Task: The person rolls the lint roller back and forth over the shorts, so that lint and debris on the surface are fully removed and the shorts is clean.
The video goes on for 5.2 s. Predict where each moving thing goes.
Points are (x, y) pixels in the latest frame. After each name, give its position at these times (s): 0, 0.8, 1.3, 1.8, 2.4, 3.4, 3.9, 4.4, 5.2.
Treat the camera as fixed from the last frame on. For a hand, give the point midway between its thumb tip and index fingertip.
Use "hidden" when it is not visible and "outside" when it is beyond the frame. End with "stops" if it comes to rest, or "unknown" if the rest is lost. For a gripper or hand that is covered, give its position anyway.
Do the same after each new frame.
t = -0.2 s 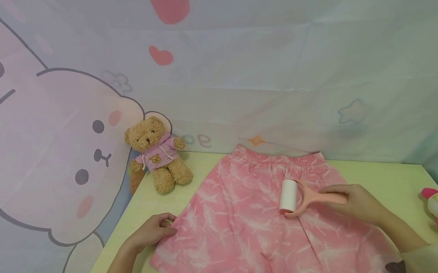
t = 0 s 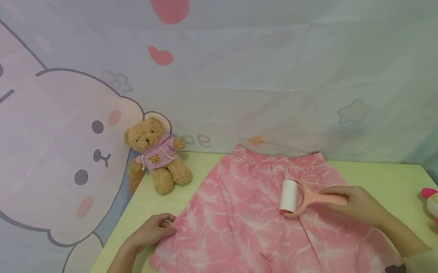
pink-handled lint roller: (307, 197) (305, 226) (302, 234) (314, 236) (336, 239) (394, 245) hidden hidden (333, 239)
right hand: (314, 196) (312, 220) (309, 231) (320, 233) (344, 235) (398, 237) unknown

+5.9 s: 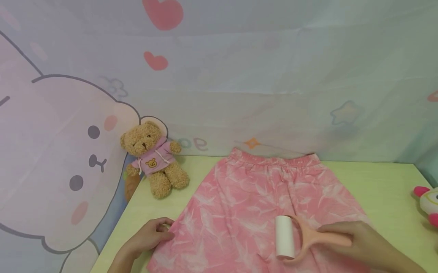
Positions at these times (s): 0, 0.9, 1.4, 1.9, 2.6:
pink-handled lint roller: (307, 237) (318, 221) (347, 184) (367, 173) (367, 173)
right hand: (313, 232) (327, 219) (351, 189) (365, 176) (365, 177)

